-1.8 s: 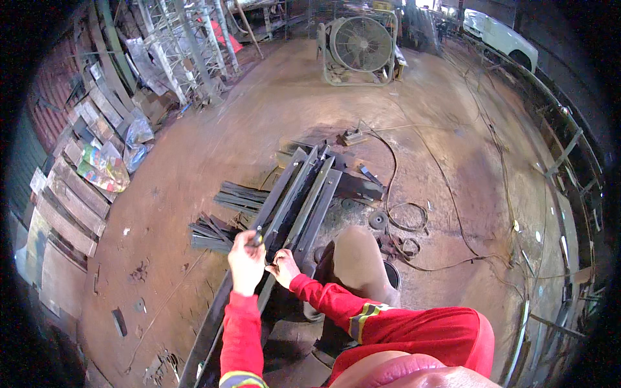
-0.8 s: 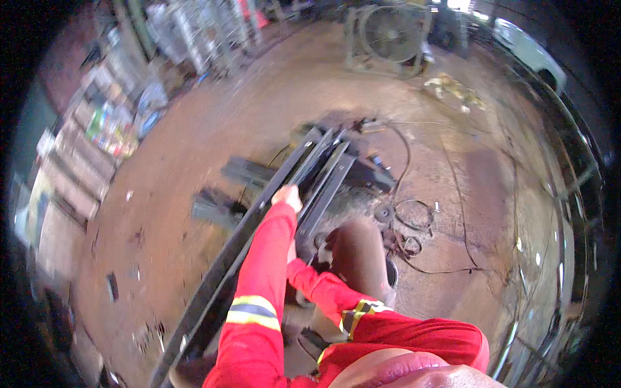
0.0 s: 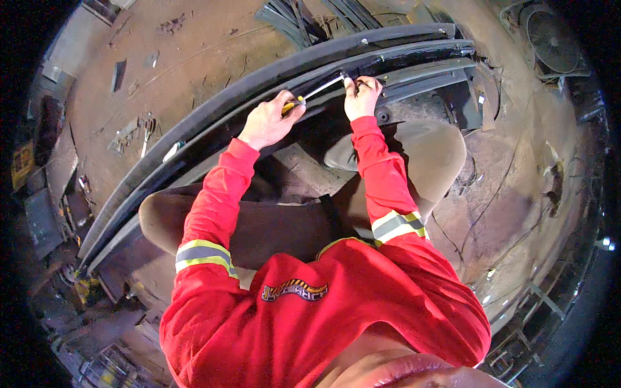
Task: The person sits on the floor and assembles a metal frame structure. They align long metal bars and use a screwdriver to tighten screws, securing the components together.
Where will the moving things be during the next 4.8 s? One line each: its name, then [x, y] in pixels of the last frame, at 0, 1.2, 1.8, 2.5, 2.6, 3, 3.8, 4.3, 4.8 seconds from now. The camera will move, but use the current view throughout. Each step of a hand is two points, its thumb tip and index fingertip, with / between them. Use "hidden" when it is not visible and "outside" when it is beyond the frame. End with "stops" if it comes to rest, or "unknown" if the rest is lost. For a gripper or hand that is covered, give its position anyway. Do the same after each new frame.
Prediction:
screwdriver with black and yellow handle: [303, 99] [311, 97] [375, 47] hidden hidden hidden [291, 98] [307, 101] [305, 102]
left hand: [296, 106]/[289, 100] [307, 101]/[299, 102] [372, 57]/[375, 39] [386, 65]/[384, 63] [390, 64]/[388, 59] [389, 69]/[387, 70] [290, 103]/[286, 96] [308, 108]/[301, 103] [306, 109]/[299, 104]
right hand: [344, 81]/[351, 86] [344, 82]/[351, 86] [335, 87]/[346, 88] [335, 80]/[348, 71] [334, 81]/[347, 71] [341, 82]/[352, 75] [341, 81]/[348, 87] stops

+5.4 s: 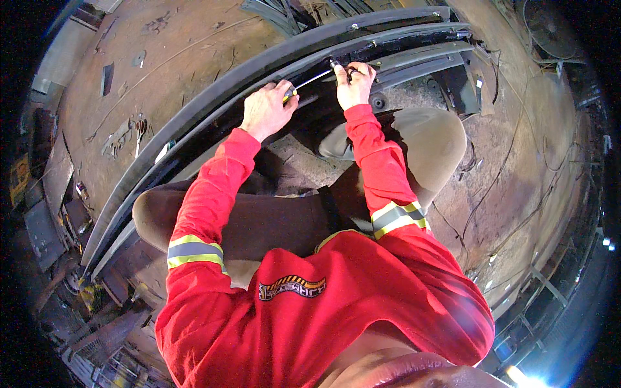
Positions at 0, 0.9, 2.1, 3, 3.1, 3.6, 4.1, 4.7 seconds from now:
screwdriver with black and yellow handle: [295, 89] [303, 78] [446, 19] [297, 92] [297, 92] [304, 87] [367, 31] hidden
left hand: [295, 97]/[288, 90] [289, 92]/[293, 72] [451, 27]/[446, 17] [293, 100]/[289, 92] [292, 100]/[289, 92] [300, 95]/[297, 86] [368, 39]/[373, 21] [386, 54]/[391, 45]
right hand: [337, 70]/[344, 74] [328, 76]/[339, 75] [326, 73]/[336, 68] [339, 69]/[346, 75] [338, 69]/[346, 73] [336, 69]/[344, 74] [328, 74]/[339, 74] [328, 71]/[338, 58]

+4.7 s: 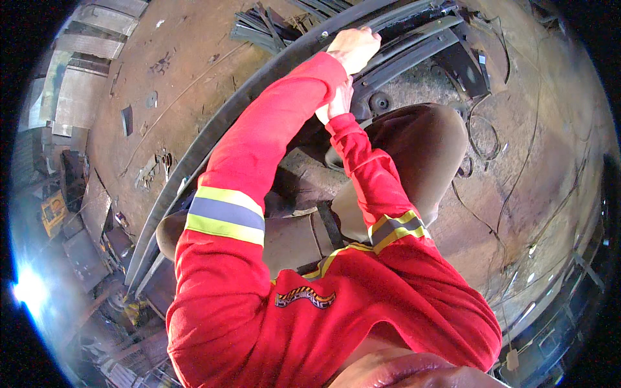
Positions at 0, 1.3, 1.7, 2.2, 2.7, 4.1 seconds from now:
screwdriver with black and yellow handle: hidden hidden [260, 89] [288, 110] [284, 113] hidden
left hand: [368, 53]/[371, 42] [394, 18]/[393, 16] [258, 108]/[264, 101] [286, 116]/[277, 117] [283, 120]/[275, 119] [374, 51]/[374, 49]
right hand: [314, 85]/[322, 70] [314, 88]/[320, 80] [318, 82]/[328, 83] [326, 79]/[335, 81] [324, 80]/[333, 80] [316, 86]/[328, 70]

